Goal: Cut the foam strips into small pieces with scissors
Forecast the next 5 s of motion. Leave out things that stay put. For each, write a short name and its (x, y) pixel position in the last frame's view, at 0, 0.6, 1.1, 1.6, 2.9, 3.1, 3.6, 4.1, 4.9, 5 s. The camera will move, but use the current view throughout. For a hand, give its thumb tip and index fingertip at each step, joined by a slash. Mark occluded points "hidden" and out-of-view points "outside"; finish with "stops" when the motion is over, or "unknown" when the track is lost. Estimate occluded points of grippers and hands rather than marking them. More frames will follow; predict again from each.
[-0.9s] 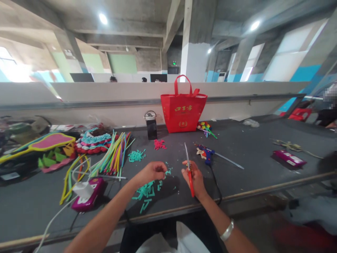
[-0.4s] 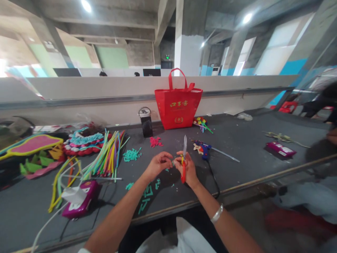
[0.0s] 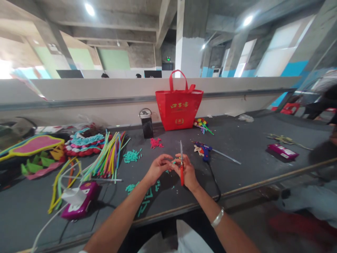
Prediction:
small teal strip piece: (172, 163) (173, 163) (174, 162) (173, 165) (170, 153) stops
left hand: (172, 165)/(171, 159) (171, 165)/(172, 159) (171, 168)/(172, 166) (172, 166)/(173, 167) (171, 154)/(171, 154) stops

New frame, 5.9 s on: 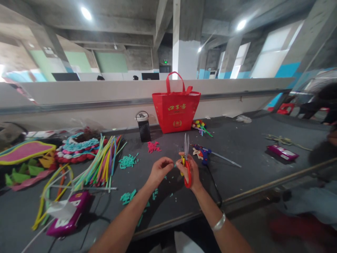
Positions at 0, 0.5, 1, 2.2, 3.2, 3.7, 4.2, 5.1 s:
red and yellow handled scissors: (186, 160) (187, 160) (173, 166) (174, 166) (174, 167) (186, 162) (181, 163) (174, 165)
small teal strip piece: (175, 164) (174, 163) (164, 156) (165, 158) (164, 158) (173, 163) (175, 165) (164, 156)
left hand: (174, 166)/(173, 164) (174, 166)/(173, 167) (165, 159)/(164, 160) (167, 159)/(165, 161) (166, 159)/(165, 161) (172, 167)/(171, 168) (173, 165)/(173, 165) (165, 159)/(165, 161)
right hand: (179, 163)/(180, 154) (180, 162)/(181, 154) (177, 171)/(173, 160) (177, 171)/(172, 163) (177, 171)/(173, 162) (179, 163)/(178, 156) unknown

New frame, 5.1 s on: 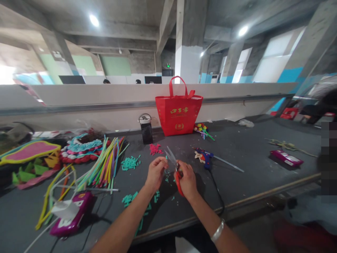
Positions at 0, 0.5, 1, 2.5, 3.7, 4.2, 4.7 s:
red and yellow handled scissors: (176, 167) (174, 169) (174, 170) (176, 168) (188, 163) (192, 162) (187, 164)
small teal strip piece: (166, 158) (164, 160) (164, 159) (164, 156) (175, 167) (179, 168) (176, 167)
left hand: (167, 162)/(167, 163) (166, 161)/(166, 162) (166, 160)/(166, 161) (165, 159)/(164, 161) (175, 171)/(174, 172) (174, 168)/(174, 169) (176, 171)/(175, 173)
right hand: (178, 171)/(176, 162) (177, 174)/(173, 164) (178, 175)/(173, 166) (178, 173)/(176, 165) (180, 166)/(180, 158) (183, 163)/(186, 158) (179, 166)/(181, 160)

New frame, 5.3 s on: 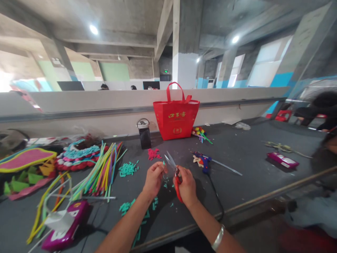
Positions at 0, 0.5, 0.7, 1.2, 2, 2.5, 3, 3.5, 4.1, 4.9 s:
red and yellow handled scissors: (176, 171) (173, 175) (173, 175) (174, 174) (177, 172) (179, 171) (179, 171) (178, 171) (171, 182) (179, 175)
small teal strip piece: (164, 163) (162, 163) (161, 163) (162, 163) (157, 160) (138, 164) (139, 170) (139, 175) stops
small teal strip piece: hidden hidden hidden hidden hidden hidden hidden (153, 192) (168, 182) (172, 175)
left hand: (165, 167)/(165, 169) (164, 165)/(164, 167) (164, 165)/(163, 167) (164, 165)/(163, 167) (159, 162)/(158, 164) (140, 167)/(138, 169) (143, 190)/(145, 191) (150, 198)/(151, 199) (165, 187)/(167, 185) (170, 178)/(172, 179)
right hand: (178, 177)/(176, 168) (178, 180)/(172, 169) (177, 180)/(172, 170) (178, 180)/(173, 170) (179, 176)/(178, 167) (180, 175)/(179, 166) (180, 175)/(180, 166) (179, 175)/(178, 167) (171, 183)/(167, 175) (176, 176)/(174, 168)

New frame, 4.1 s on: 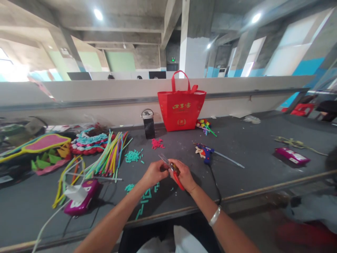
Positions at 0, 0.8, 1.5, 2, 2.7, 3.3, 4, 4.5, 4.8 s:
red and yellow handled scissors: (172, 169) (179, 163) (178, 159) (174, 161) (174, 162) (174, 162) (174, 162) (177, 160) (181, 159)
small teal strip piece: (168, 169) (173, 162) (170, 149) (165, 150) (165, 151) (165, 152) (166, 152) (166, 150) (172, 155)
left hand: (166, 173)/(167, 171) (170, 165)/(172, 166) (170, 152)/(169, 151) (166, 154)/(165, 153) (166, 154)/(166, 154) (167, 154)/(166, 153) (168, 156)/(168, 154) (167, 153)/(167, 153) (171, 158)/(170, 158)
right hand: (171, 170)/(168, 162) (176, 163)/(175, 156) (179, 163)/(179, 153) (178, 166)/(174, 155) (176, 168)/(173, 159) (176, 167)/(173, 159) (176, 167)/(173, 160) (176, 163)/(177, 157) (176, 160)/(180, 155)

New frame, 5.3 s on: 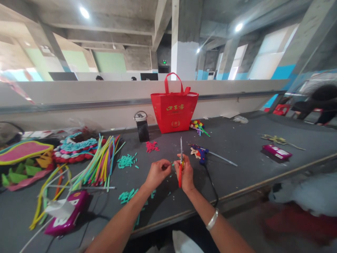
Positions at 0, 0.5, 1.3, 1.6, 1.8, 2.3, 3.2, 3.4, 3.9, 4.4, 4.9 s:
red and yellow handled scissors: (181, 160) (180, 163) (169, 165) stops
small teal strip piece: (173, 165) (172, 166) (161, 155) (163, 157) stops
left hand: (170, 168)/(171, 168) (171, 169)/(172, 170) (162, 157)/(162, 157) (163, 159)/(163, 159) stops
right hand: (177, 163)/(179, 156) (175, 164)/(176, 157) (172, 171)/(169, 157) (171, 170)/(169, 159) (171, 170)/(169, 160) (170, 171)/(169, 160) (170, 171)/(169, 160) (170, 170)/(169, 160) stops

